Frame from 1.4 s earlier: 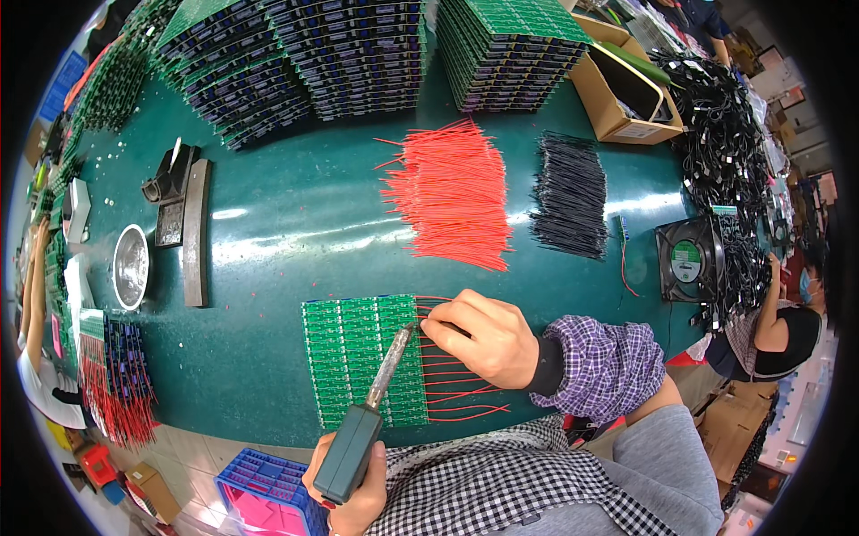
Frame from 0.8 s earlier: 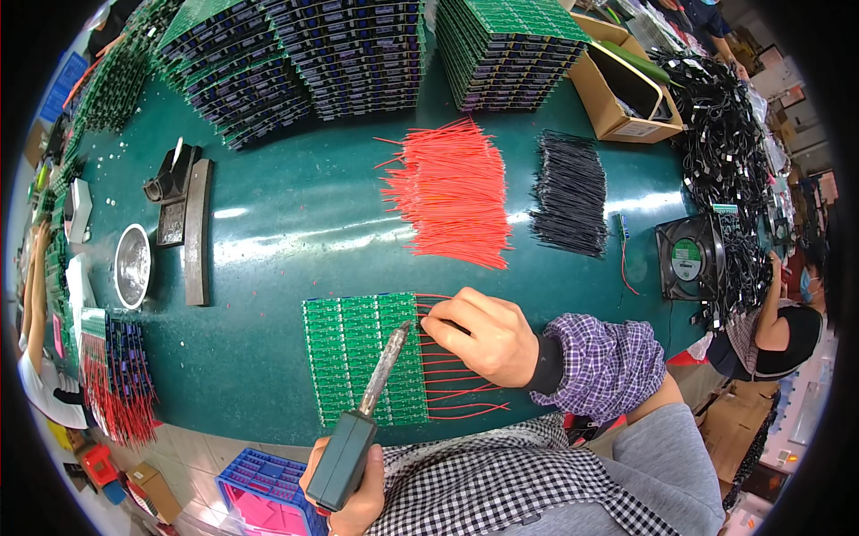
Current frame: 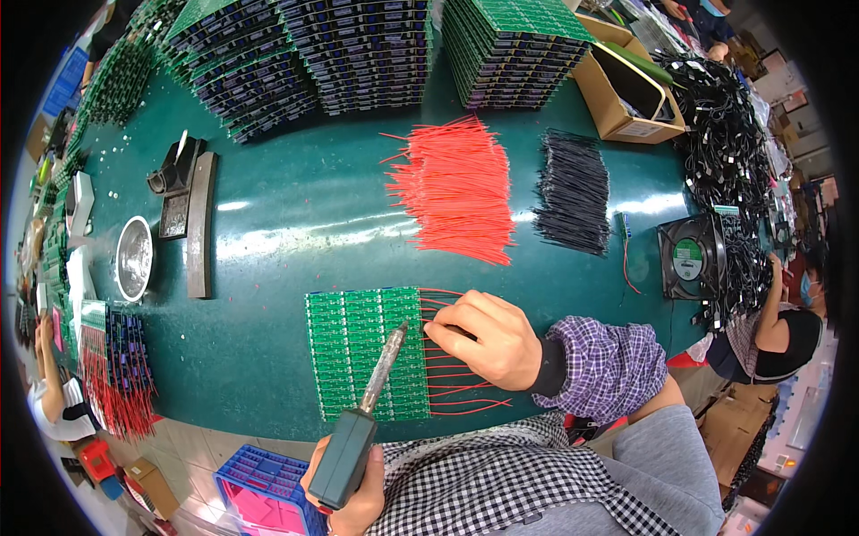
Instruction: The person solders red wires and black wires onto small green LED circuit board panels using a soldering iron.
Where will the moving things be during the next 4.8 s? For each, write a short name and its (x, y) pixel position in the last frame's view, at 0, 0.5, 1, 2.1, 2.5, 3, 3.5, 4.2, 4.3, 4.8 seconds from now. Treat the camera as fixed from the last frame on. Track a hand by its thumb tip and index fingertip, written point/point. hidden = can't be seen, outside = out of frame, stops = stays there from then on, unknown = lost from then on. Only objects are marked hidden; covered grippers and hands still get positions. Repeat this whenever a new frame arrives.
small bunch of black wires: (446, 327) (446, 328) (447, 326) (448, 336) (448, 336) (448, 338) hidden hidden hidden (449, 344)
left hand: (369, 451)/(344, 436) (381, 449)/(358, 434) (374, 450)/(352, 441) (371, 458)/(344, 445) (374, 457)/(352, 446) (375, 456)/(353, 447) (367, 455)/(347, 439) (370, 453)/(345, 429) (374, 456)/(347, 432) (387, 466)/(369, 448)
right hand: (448, 344)/(433, 326) (450, 345)/(435, 327) (449, 344)/(435, 327) (451, 354)/(440, 337) (450, 354)/(439, 337) (451, 356)/(439, 340) (447, 355)/(436, 342) stops

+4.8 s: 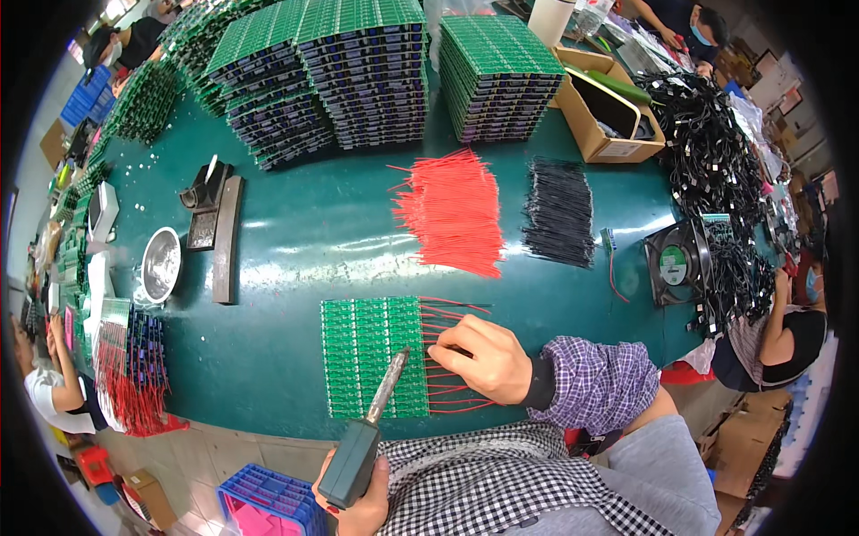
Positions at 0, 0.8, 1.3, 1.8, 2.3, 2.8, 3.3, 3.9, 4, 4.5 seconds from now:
soldering iron with dark green handle: (357, 444) (366, 439) (359, 446) (356, 450) (364, 450) (357, 457) (354, 450) (336, 441) stops
left hand: (389, 466)/(372, 447) (392, 458)/(372, 448) (388, 465)/(370, 452) (380, 468)/(358, 457) (383, 467)/(363, 459) (379, 473)/(359, 458) (370, 468)/(347, 457) (371, 457)/(344, 438) stops
right hand: (451, 363)/(436, 350) (452, 364)/(437, 349) (451, 364)/(436, 349) (449, 365)/(437, 352) (447, 364)/(437, 354) (447, 367)/(437, 354) (452, 362)/(442, 352) (544, 254)/(547, 247) (544, 253)/(548, 247) (556, 269)/(552, 256)

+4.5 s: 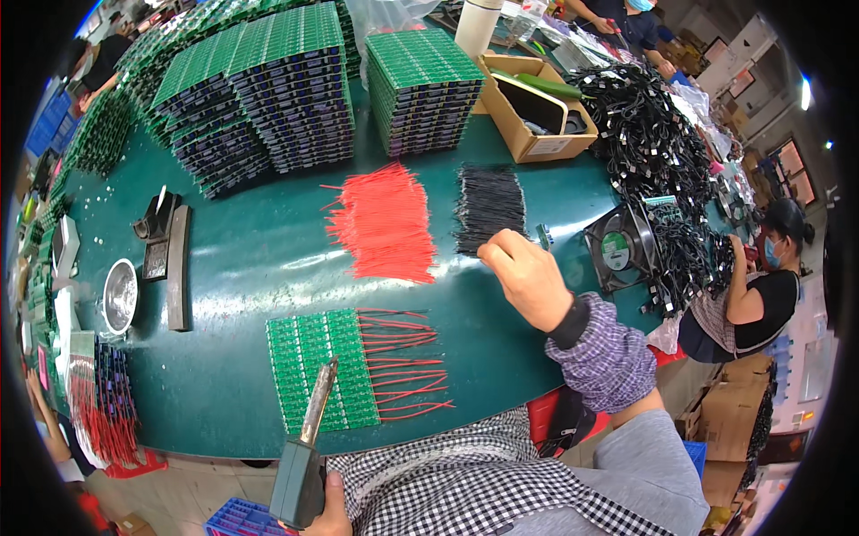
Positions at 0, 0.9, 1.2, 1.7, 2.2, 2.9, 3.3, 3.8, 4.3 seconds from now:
soldering iron with dark green handle: (298, 464) (294, 472) (317, 482) (328, 484) (329, 481) (326, 484) (325, 489) (329, 489) (332, 487)
small bunch of black wires: (472, 255) (379, 365) (391, 370) (394, 371) (391, 374) (391, 374) (390, 373) (393, 378) (395, 381)
left hand: (332, 473)/(304, 456) (328, 488)/(286, 466) (342, 493)/(312, 479) (353, 493)/(333, 480) (354, 491)/(331, 477) (354, 490)/(333, 480) (353, 495)/(331, 480) (356, 499)/(333, 484) (357, 494)/(336, 486)
right hand: (495, 269)/(489, 256) (408, 373)/(390, 359) (404, 385)/(385, 370) (406, 389)/(387, 372) (400, 392)/(384, 376) (403, 391)/(384, 374) (401, 391)/(384, 374) (406, 397)/(387, 378) (408, 400)/(387, 381)

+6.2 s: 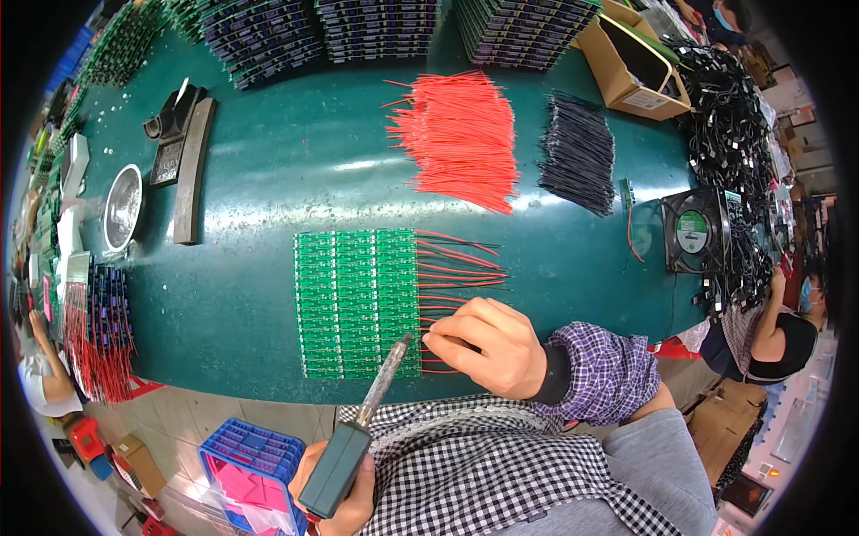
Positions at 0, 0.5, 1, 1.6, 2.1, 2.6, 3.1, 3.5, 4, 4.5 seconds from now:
small bunch of black wires: (443, 336) (443, 337) (443, 337) (444, 343) (443, 347) (442, 345) (442, 346) (443, 347) (446, 353) (446, 354)
right hand: (450, 358)/(436, 338) (450, 360)/(437, 338) (450, 360)/(436, 338) (449, 365)/(437, 346) (450, 367)/(433, 347) (448, 368)/(431, 347) (450, 366)/(433, 346) (452, 368)/(437, 348) (454, 372)/(439, 356) (453, 373)/(440, 358)

